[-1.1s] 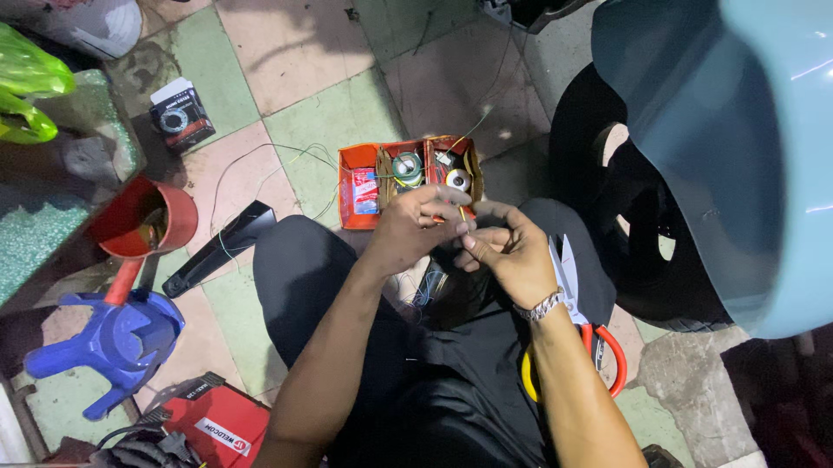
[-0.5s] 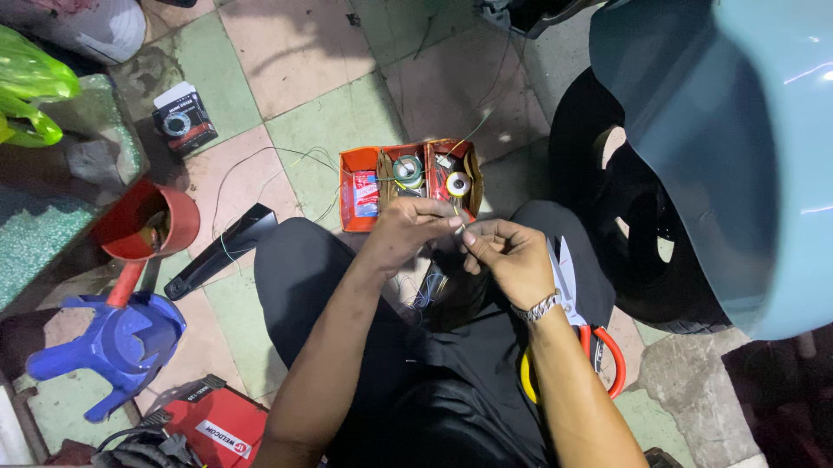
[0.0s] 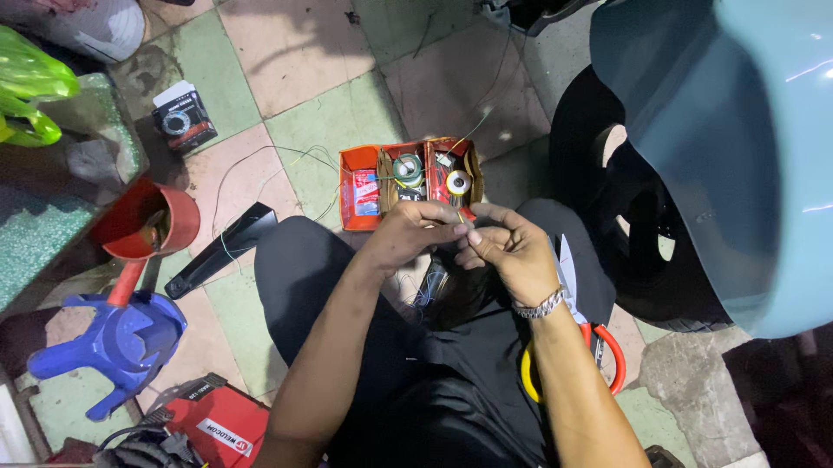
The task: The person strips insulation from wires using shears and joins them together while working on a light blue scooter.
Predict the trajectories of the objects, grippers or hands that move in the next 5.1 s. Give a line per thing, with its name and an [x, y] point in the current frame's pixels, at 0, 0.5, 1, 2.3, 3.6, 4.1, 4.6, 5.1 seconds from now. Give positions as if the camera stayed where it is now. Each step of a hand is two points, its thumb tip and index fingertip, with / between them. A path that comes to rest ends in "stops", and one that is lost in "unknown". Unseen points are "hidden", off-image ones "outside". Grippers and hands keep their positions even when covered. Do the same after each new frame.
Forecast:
thin yellow-green wire: [462, 220] [460, 225] [404, 179] [412, 233] [444, 214] [451, 216] [459, 205] [454, 212]
thin red wire: hidden hidden hidden [473, 157] [497, 158] [488, 161] [501, 138] [489, 146]
left hand: [459, 230]/[465, 229] [455, 217]/[460, 215] [399, 174]/[404, 171] [430, 241]/[435, 239] [443, 220]/[449, 205] [450, 223]/[454, 214] [451, 234]/[457, 218] [451, 219]/[464, 218]
right hand: [474, 236]/[474, 210] [468, 237]/[462, 233] [536, 198]/[501, 179] [459, 242]/[446, 218] [467, 229]/[462, 217] [465, 223]/[462, 209] [470, 207]/[475, 218] [470, 220]/[470, 209]

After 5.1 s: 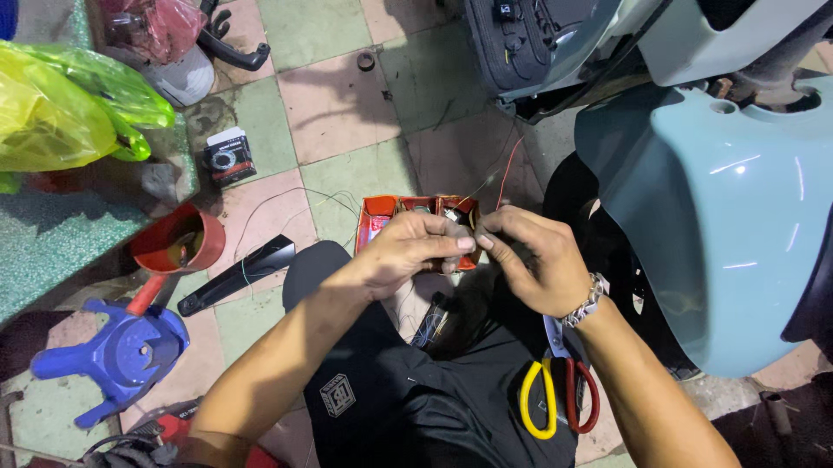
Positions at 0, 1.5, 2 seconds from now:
thin yellow-green wire: [469, 237] [447, 246] [453, 266]
thin red wire: [502, 190] [505, 193] [494, 205]
left hand: [464, 245]/[473, 247] [470, 247]/[464, 234] [461, 271]/[457, 262]
right hand: [483, 241]/[484, 232] [483, 251]/[486, 222] [475, 267]/[475, 243]

